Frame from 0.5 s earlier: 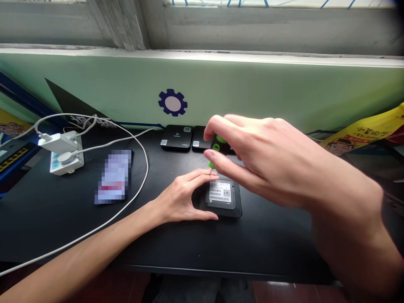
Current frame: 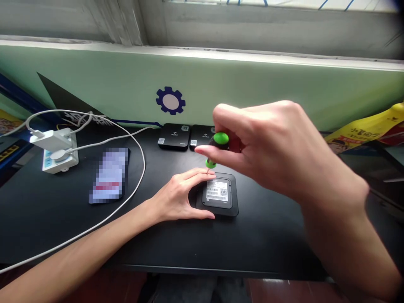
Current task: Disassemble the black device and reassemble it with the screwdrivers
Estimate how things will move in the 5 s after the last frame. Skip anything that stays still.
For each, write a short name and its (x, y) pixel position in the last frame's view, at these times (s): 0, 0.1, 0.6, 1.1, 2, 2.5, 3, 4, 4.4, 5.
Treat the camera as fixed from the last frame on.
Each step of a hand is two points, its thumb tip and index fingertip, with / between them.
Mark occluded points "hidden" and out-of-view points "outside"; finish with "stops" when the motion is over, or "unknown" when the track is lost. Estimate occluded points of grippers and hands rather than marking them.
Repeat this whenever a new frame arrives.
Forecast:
right hand: (204, 147)/(222, 142) (199, 148)/(221, 143) (204, 144)/(217, 143) (226, 152)/(213, 148) (205, 145)/(231, 144) (210, 144)/(226, 136) (212, 147)/(216, 145) (212, 147)/(223, 147) (227, 153)/(206, 150) (210, 154)/(215, 149)

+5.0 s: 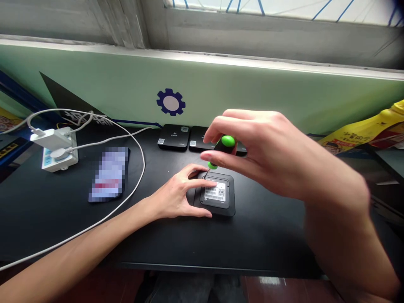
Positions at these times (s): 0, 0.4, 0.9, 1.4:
right hand: (209, 154)/(213, 149) (209, 153)/(215, 148) (219, 156)/(216, 150) (220, 155)/(207, 149)

